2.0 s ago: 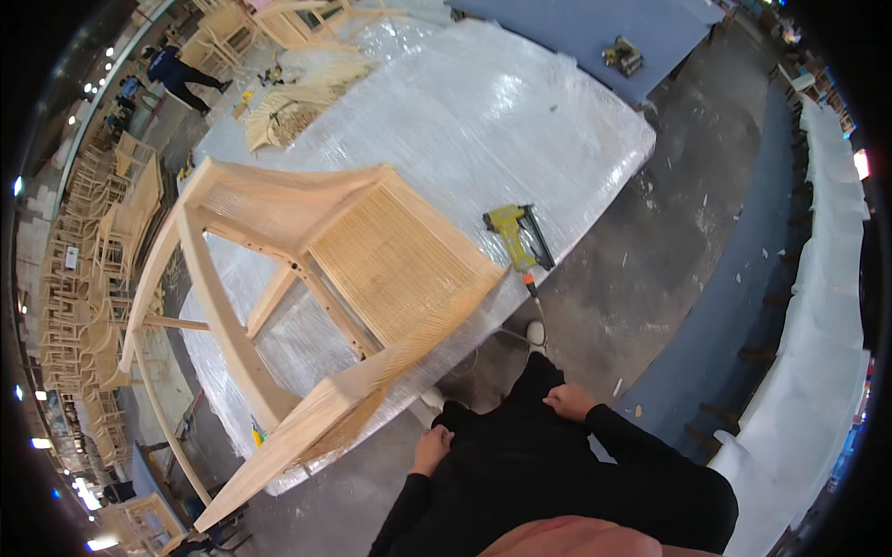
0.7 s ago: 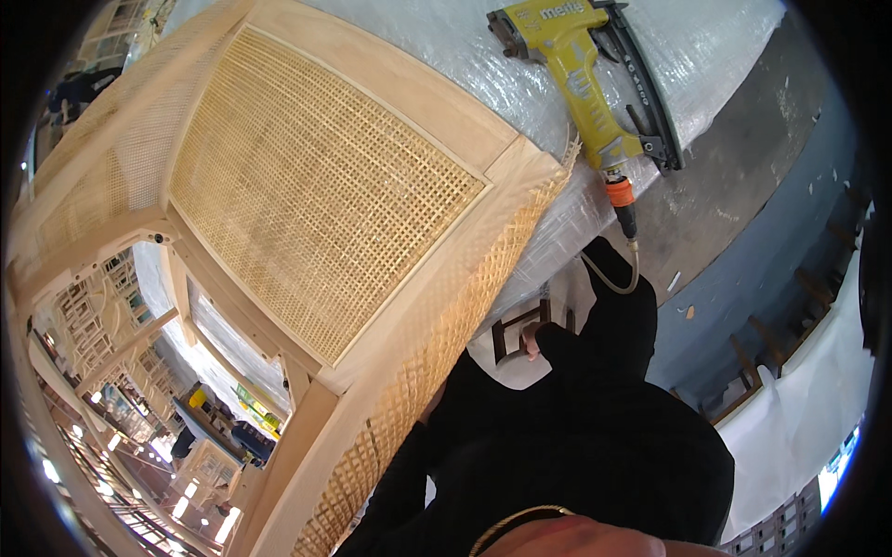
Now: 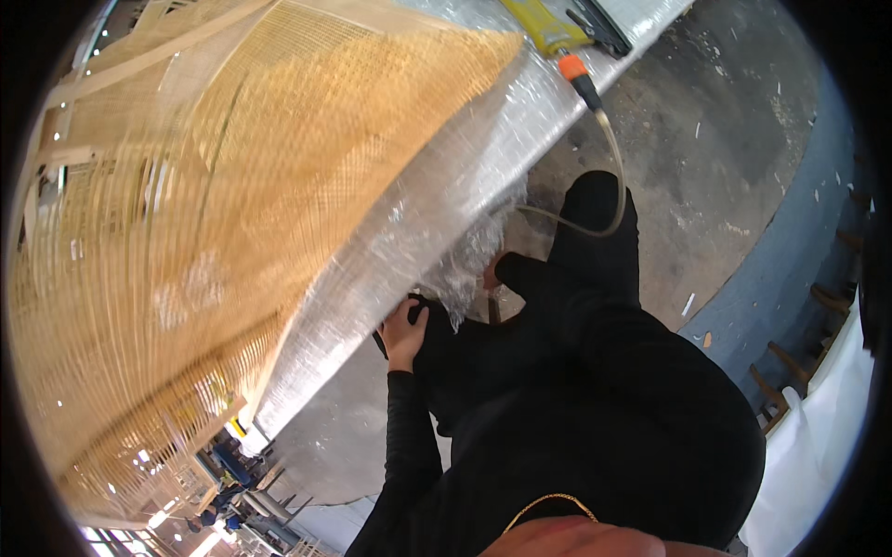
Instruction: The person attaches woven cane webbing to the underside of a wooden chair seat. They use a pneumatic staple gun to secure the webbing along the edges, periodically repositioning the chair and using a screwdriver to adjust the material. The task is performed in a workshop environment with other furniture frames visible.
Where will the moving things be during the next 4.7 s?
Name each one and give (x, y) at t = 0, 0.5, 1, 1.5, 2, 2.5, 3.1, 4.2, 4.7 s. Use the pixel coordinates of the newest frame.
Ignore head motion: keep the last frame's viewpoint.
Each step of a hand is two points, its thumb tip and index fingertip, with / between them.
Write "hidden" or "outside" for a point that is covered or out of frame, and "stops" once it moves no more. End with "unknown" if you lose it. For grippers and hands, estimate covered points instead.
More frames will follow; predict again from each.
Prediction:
yellow-green pneumatic staple gun: (555, 25) (555, 25) (555, 25) hidden hidden hidden (597, 175) (593, 164) (600, 163)
woven cane webbing sheet: (237, 223) (237, 223) (241, 233) (196, 211) (222, 254) (243, 256) (254, 232) (276, 214) (284, 202)
left hand: (426, 311)/(414, 303) (450, 323)/(444, 315) (230, 349)/(227, 334) (188, 311)/(189, 289) (194, 341)/(192, 316) (274, 472)/(286, 459) (500, 184)/(450, 126) (503, 188)/(462, 124) (507, 190)/(461, 119)
right hand: (490, 293)/(487, 278) (508, 317)/(502, 294) (505, 311)/(500, 294) (494, 309)/(489, 292) (591, 43)/(565, 9) (580, 18)/outside (569, 184)/(571, 162) (564, 175)/(562, 159) (570, 177)/(565, 158)

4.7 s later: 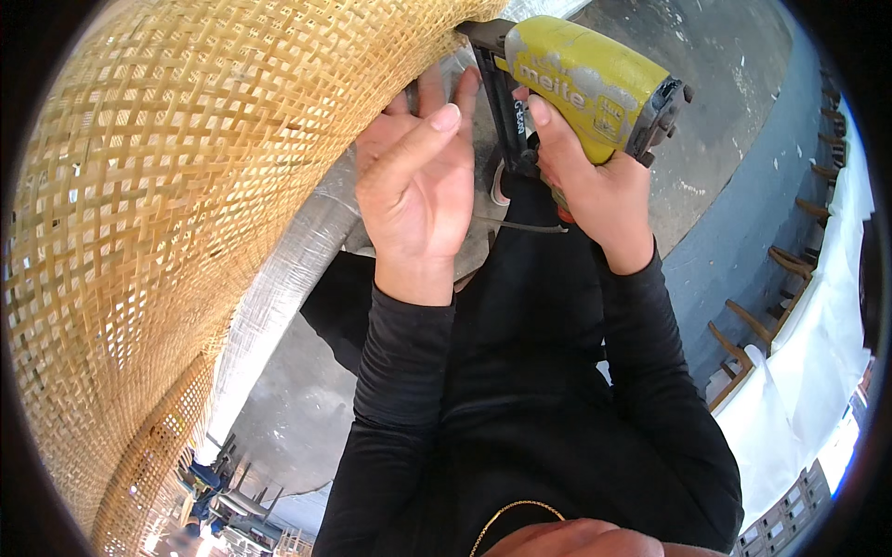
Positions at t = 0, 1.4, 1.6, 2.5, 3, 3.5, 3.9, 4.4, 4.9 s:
yellow-green pneumatic staple gun: (574, 92) (540, 106) (546, 103) (548, 104) (565, 111) (581, 125) (585, 134) (584, 130) (574, 140)
woven cane webbing sheet: (181, 174) (150, 215) (151, 208) (138, 258) (119, 244) (127, 232) (158, 211) (174, 208) (154, 215)
left hand: (450, 119)/(387, 33) (391, 135)/(362, 59) (418, 127)/(372, 53) (363, 152)/(306, 115) (363, 137)/(355, 96) (386, 134)/(372, 103) (386, 138)/(379, 110) (390, 138)/(389, 125) (386, 132)/(387, 120)
right hand: (535, 108)/(527, 87) (503, 126)/(507, 89) (504, 125)/(510, 90) (508, 123)/(505, 93) (531, 123)/(522, 111) (548, 143)/(542, 115) (552, 152)/(554, 115) (542, 157)/(549, 120) (537, 162)/(541, 126)

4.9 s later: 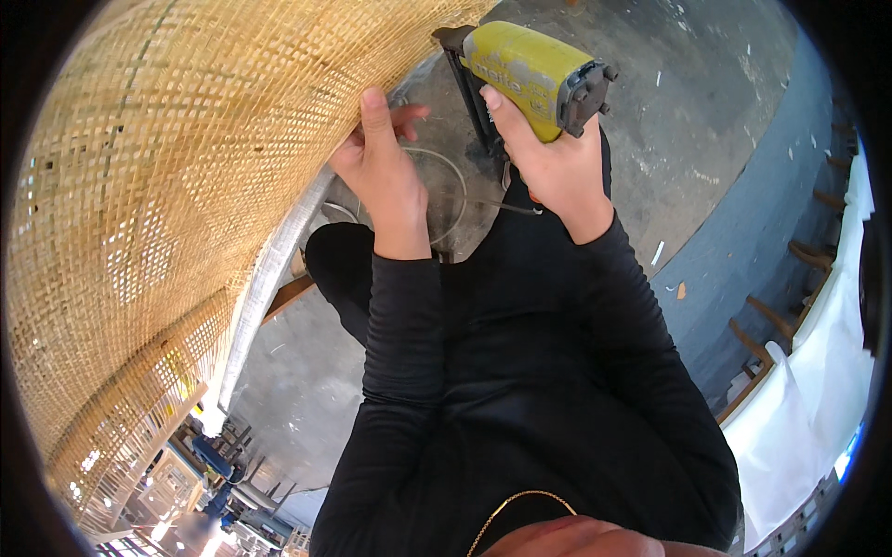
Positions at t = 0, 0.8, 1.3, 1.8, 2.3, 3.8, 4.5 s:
yellow-green pneumatic staple gun: (524, 81) (517, 79) (517, 90) (506, 83) (505, 97) (488, 118) (480, 131)
woven cane webbing sheet: (181, 174) (176, 183) (184, 188) (166, 198) (167, 214) (165, 218) (162, 198)
left hand: (367, 90)/(372, 84) (372, 91)/(378, 87) (377, 92)/(384, 89) (367, 91)/(374, 85) (378, 92)/(389, 89) (388, 95)/(391, 90) (380, 94)/(382, 90)
right hand: (492, 102)/(497, 75) (486, 102)/(491, 73) (482, 116)/(487, 85) (475, 110)/(477, 83) (470, 124)/(472, 92) (452, 147)/(454, 112) (447, 163)/(442, 129)

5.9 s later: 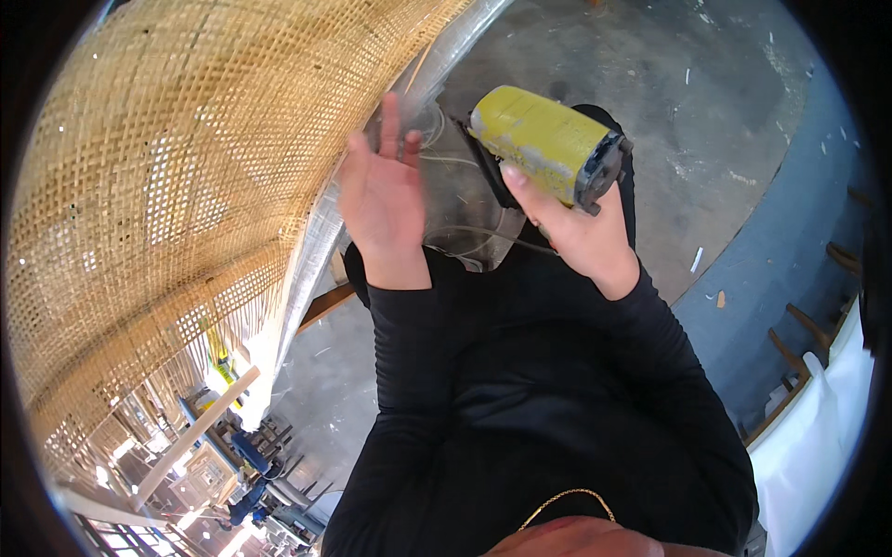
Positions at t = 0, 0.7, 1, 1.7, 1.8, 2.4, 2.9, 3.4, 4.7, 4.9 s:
yellow-green pneumatic staple gun: (541, 148) (561, 151) (538, 163) (297, 309) (286, 302) (260, 294) (262, 312) (268, 322) (296, 227) (343, 134)
left hand: (348, 133)/(352, 104) (394, 134)/(367, 107) (440, 190)/(431, 164) (447, 335)/(447, 331) (485, 347)/(486, 343) (503, 324)/(508, 319) (521, 341)/(525, 337) (502, 346)/(507, 345) (458, 292)/(451, 294) (451, 297)/(449, 297)
right hand: (507, 175)/(504, 142) (541, 144)/(527, 132) (518, 165)/(509, 158) (315, 321)/(297, 300) (303, 310)/(289, 294) (262, 302)/(264, 283) (263, 320)/(259, 301) (271, 332)/(267, 315) (334, 255)/(303, 204) (386, 192)/(359, 107)

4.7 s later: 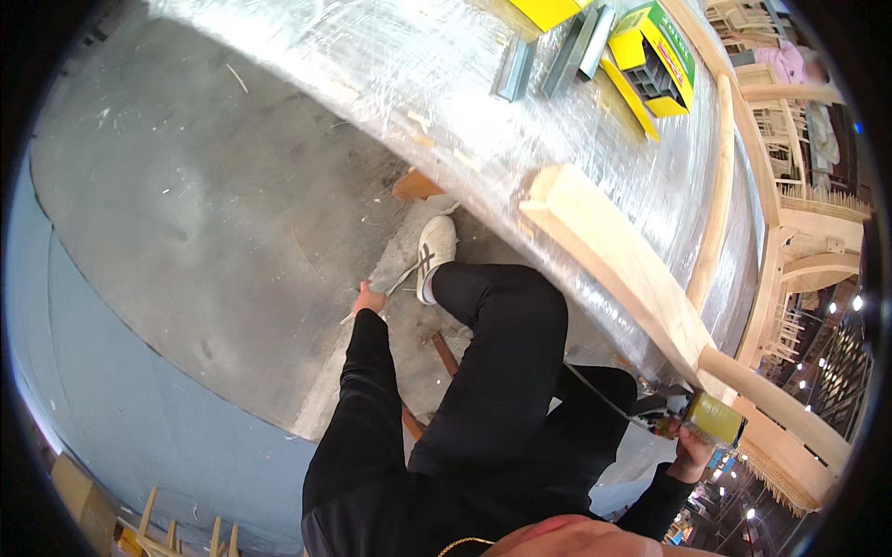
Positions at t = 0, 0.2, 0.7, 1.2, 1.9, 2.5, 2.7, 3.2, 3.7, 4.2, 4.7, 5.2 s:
yellow-green pneumatic staple gun: (705, 418) (707, 427) (716, 424) (706, 432) (651, 387) (650, 406) (645, 414) (637, 420) (636, 417) (630, 418) (631, 427) (627, 434)
green and yellow staple box: (549, 11) (549, 11) hidden hidden outside outside outside hidden hidden hidden hidden hidden
open green and yellow staple box: (652, 60) (652, 60) (652, 60) (652, 60) (652, 60) (652, 60) (652, 60) (666, 55) hidden outside outside outside
bunch of metal staple strips: (577, 50) (577, 50) (577, 50) (577, 50) (577, 50) (577, 50) (577, 50) (577, 50) (577, 50) (577, 50) (551, 14) outside
left hand: (382, 294)/(369, 280) (374, 287)/(367, 278) (372, 301)/(361, 289) (357, 283)/(353, 282) outside outside outside (655, 73)/outside unknown
right hand: (681, 429)/(702, 402) (684, 445)/(704, 414) (699, 448)/(706, 413) (679, 439)/(700, 413) (636, 408)/(656, 381) (639, 420)/(653, 398) (633, 427)/(645, 408) (625, 435)/(636, 418) (625, 430)/(636, 417) (617, 430)/(631, 414) (620, 440)/(633, 417) (618, 443)/(627, 428)

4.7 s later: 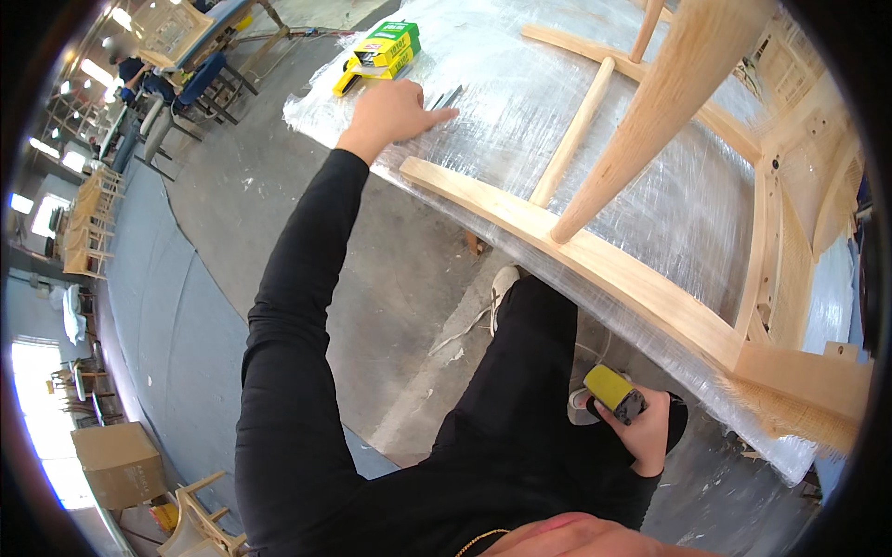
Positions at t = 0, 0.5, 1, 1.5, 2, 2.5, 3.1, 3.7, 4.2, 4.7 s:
yellow-green pneumatic staple gun: (612, 393) (610, 402) (610, 407) (707, 478) (715, 504) (706, 506) (704, 504) (719, 481) (723, 470) (727, 471)
woven cane webbing sheet: (787, 415) (787, 415) (787, 415) (787, 415) (799, 382) (807, 375) (807, 405) (788, 424) stops
bunch of metal staple strips: (443, 102) (412, 66) (412, 66) hidden hidden hidden hidden hidden hidden hidden
left hand: (445, 105)/(417, 105) (410, 57)/(379, 59) (395, 73)/(375, 76) (619, 431)/(617, 415) (742, 413)/(738, 389) (738, 396)/(743, 366) (731, 420)/(746, 387) (747, 422)/(747, 402) (741, 418)/(743, 407) (740, 419)/(739, 409)
right hand: (600, 407)/(612, 381) (599, 411)/(608, 394) (602, 417)/(613, 396) (713, 476)/(715, 452) (722, 493)/(725, 480) (709, 495)/(715, 482) (710, 495)/(714, 482) (720, 471)/(725, 461) (717, 463)/(727, 456) (723, 462)/(728, 455)

